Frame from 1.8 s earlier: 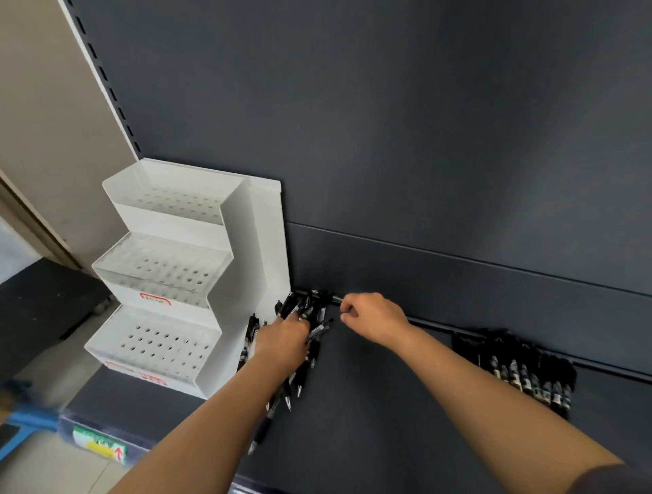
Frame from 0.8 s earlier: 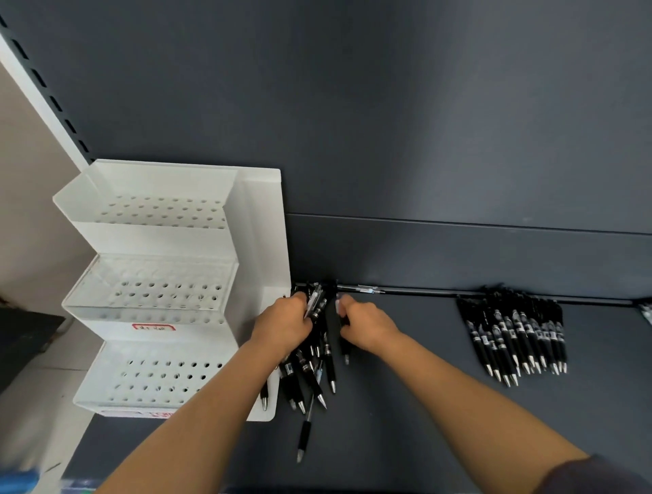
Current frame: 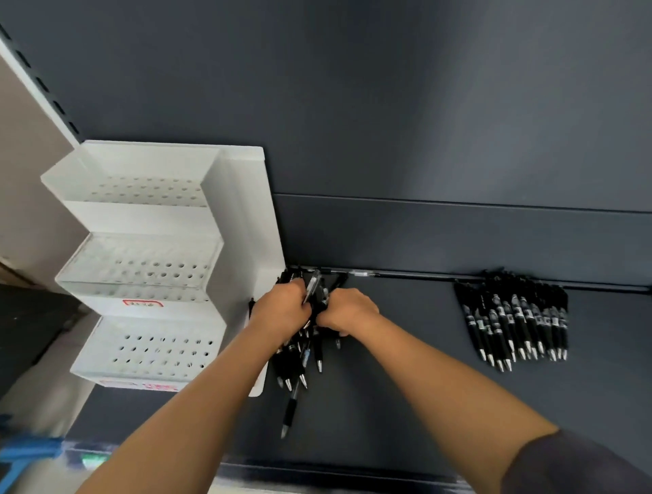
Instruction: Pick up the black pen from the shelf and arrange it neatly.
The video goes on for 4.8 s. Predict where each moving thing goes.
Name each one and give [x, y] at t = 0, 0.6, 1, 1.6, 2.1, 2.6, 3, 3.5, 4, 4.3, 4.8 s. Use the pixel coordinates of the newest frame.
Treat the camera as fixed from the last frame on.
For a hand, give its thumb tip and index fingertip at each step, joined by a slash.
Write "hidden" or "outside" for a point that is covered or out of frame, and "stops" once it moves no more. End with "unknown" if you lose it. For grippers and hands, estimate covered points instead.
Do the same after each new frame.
clear pen with black grip: [305, 300] [416, 303] [651, 361] outside outside hidden hidden hidden hidden hidden hidden
clear pen with black grip: [331, 311] [456, 301] outside outside outside hidden hidden hidden hidden hidden hidden
black pen with silver band: [330, 295] [323, 286] [323, 286] [323, 286] [323, 286] [323, 286] [323, 286] [323, 286] [333, 289] [327, 289] [363, 308]
left hand: [303, 298]/[299, 294] [420, 301]/[410, 295] [647, 356]/[647, 356] outside outside outside [572, 365]/[554, 361] [355, 399]/[345, 387] [304, 336]/[301, 331] [299, 328]/[295, 327] [323, 332]/[315, 326]
right hand: [324, 319]/[329, 320] [453, 311]/[467, 319] outside outside outside outside [596, 333]/[585, 322] [401, 357]/[398, 347] [339, 298]/[335, 289] [320, 292]/[325, 291] [356, 309]/[358, 287]

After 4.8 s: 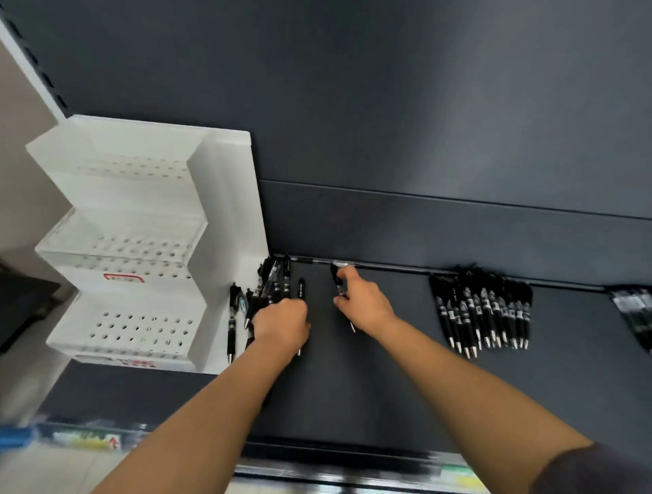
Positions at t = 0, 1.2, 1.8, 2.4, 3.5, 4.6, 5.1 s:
black pen with silver band: [343, 297] [501, 313] hidden hidden hidden hidden hidden
black pen with silver band: [301, 315] [482, 312] hidden hidden hidden hidden hidden
clear pen with black grip: [328, 263] [328, 263] [328, 263] [328, 263] [329, 268] [463, 286] [555, 316]
black pen with silver band: hidden hidden hidden hidden [282, 284] [430, 289] [511, 315]
left hand: [303, 316]/[295, 310] [484, 311]/[476, 294] [461, 296]/[451, 286] [311, 269]/[308, 263] [291, 280]/[293, 270] [426, 299]/[430, 292] [510, 313]/[511, 310]
right hand: [336, 295]/[339, 275] [519, 305]/[516, 296] [486, 283]/[482, 272] [347, 261]/[345, 253] [349, 275]/[339, 257] [461, 291]/[460, 288] [576, 316]/[590, 272]

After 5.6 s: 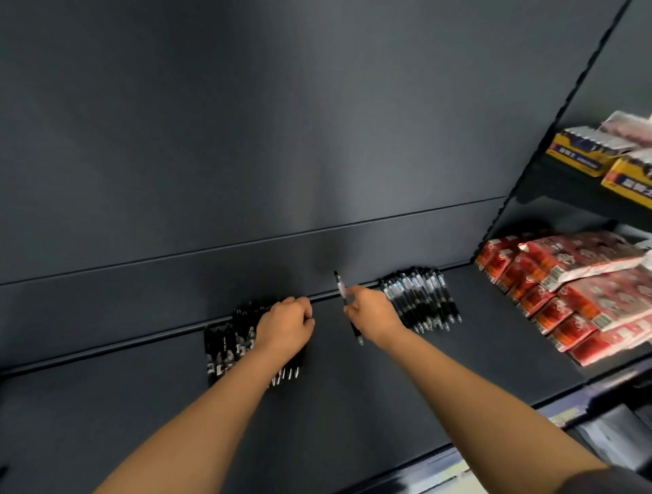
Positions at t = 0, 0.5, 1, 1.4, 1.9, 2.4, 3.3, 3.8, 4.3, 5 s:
clear pen with black grip: [348, 308] [446, 295] [440, 302] hidden hidden hidden hidden hidden hidden hidden
clear pen with black grip: outside outside outside outside outside outside [36, 447] [71, 430] [130, 389] [321, 325]
clear pen with black grip: hidden hidden hidden hidden hidden hidden outside outside [72, 382] [290, 323]
left hand: [310, 316]/[309, 313] [396, 292]/[394, 292] [398, 294]/[394, 295] [331, 303]/[325, 300] outside outside outside outside [54, 407]/[82, 370] [285, 340]/[295, 337]
right hand: [346, 307]/[347, 296] [458, 291]/[456, 291] [450, 283]/[449, 280] [369, 283]/[367, 273] [79, 429]/[87, 401] outside [11, 450]/[40, 408] [52, 432]/[65, 401] [116, 390]/[125, 363] [320, 323]/[319, 306]

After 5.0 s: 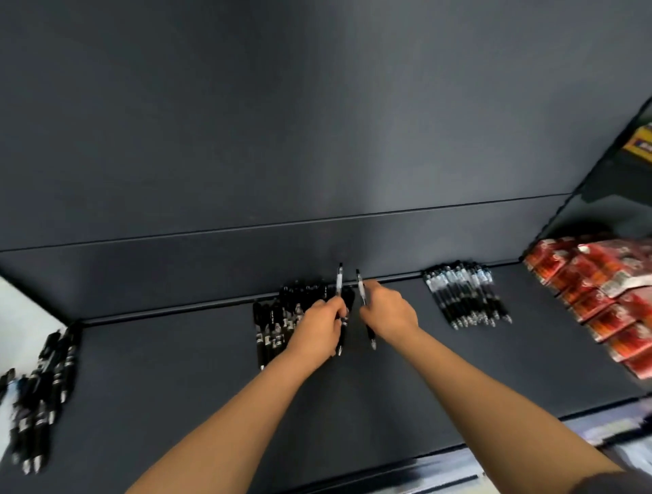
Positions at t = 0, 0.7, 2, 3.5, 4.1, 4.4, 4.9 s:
clear pen with black grip: [366, 309] [473, 293] hidden hidden hidden hidden hidden
clear pen with black grip: [338, 303] [435, 290] hidden hidden hidden hidden hidden
black pen with silver band: hidden hidden hidden [22, 417] [113, 372] [173, 335] [280, 325]
black pen with silver band: hidden hidden hidden [93, 371] [149, 356] [199, 322] [315, 315]
left hand: [333, 318]/[342, 316] [429, 300]/[432, 291] [346, 284]/[338, 281] [33, 400]/[33, 392] [113, 388]/[106, 377] [167, 360]/[164, 353] [275, 332]/[275, 315]
right hand: [366, 305]/[365, 289] [485, 293]/[479, 287] [359, 273]/[359, 267] [88, 371]/[83, 361] [145, 360]/[144, 332] [195, 328]/[198, 294] [316, 315]/[317, 312]

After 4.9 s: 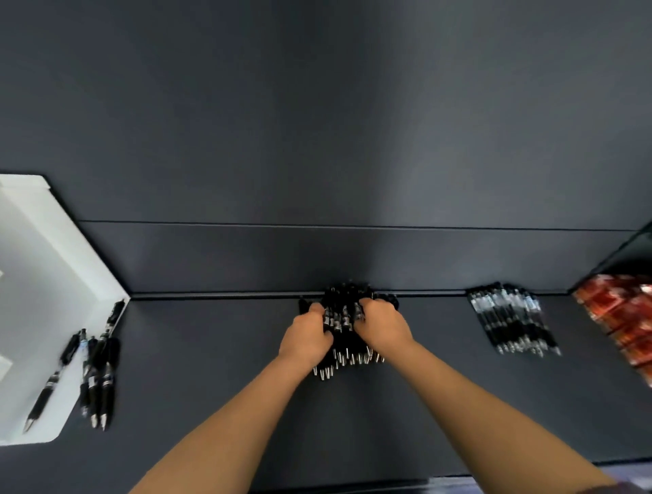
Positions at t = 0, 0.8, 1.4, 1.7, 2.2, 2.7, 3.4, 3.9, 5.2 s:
black pen with silver band: [106, 332] [106, 332] [106, 332] [106, 332] [103, 334] [141, 332] [288, 339] [301, 337] hidden
black pen with silver band: [108, 382] [108, 382] [108, 382] [108, 382] [136, 378] [180, 359] [316, 334] [327, 333] hidden
left hand: [322, 331]/[321, 315] [319, 333]/[315, 326] [153, 361]/[148, 357] [68, 374]/[78, 364] [94, 359]/[105, 337] [116, 348]/[133, 330] [284, 348]/[288, 319] [300, 342]/[301, 324] [69, 374]/[81, 353]
right hand: [362, 320]/[362, 318] [350, 315]/[347, 304] [195, 339]/[196, 325] [119, 367]/[114, 355] [119, 372]/[130, 365] [174, 353]/[172, 343] [317, 326]/[320, 311] [323, 328]/[322, 317] [88, 373]/[86, 368]

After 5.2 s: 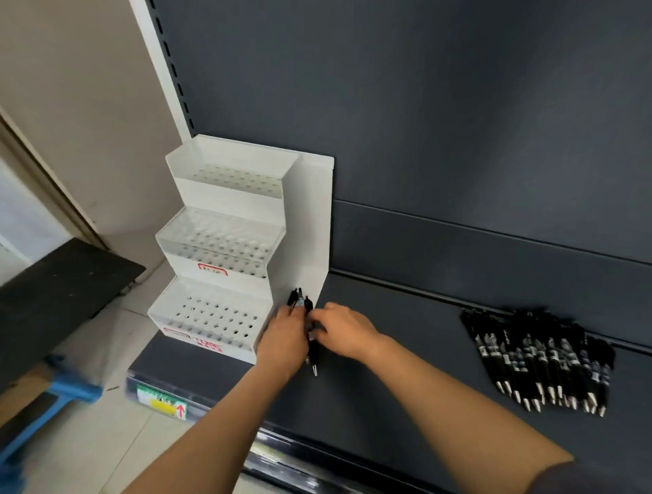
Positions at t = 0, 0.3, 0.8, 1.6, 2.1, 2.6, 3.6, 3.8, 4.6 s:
clear pen with black grip: [304, 324] [305, 326] [326, 323] [536, 348] [565, 338] outside hidden hidden hidden
black pen with silver band: [312, 335] [331, 336] [364, 331] [600, 371] hidden hidden hidden hidden hidden
left hand: [299, 324]/[302, 309] [298, 328]/[303, 319] [325, 324]/[331, 316] [544, 354]/[549, 348] [575, 340]/[579, 334] outside outside outside [359, 335]/[353, 331]
right hand: [314, 329]/[307, 323] [320, 337]/[324, 333] [362, 330]/[358, 319] [602, 367]/[593, 331] [587, 358]/[575, 339] outside outside outside [405, 320]/[398, 313]

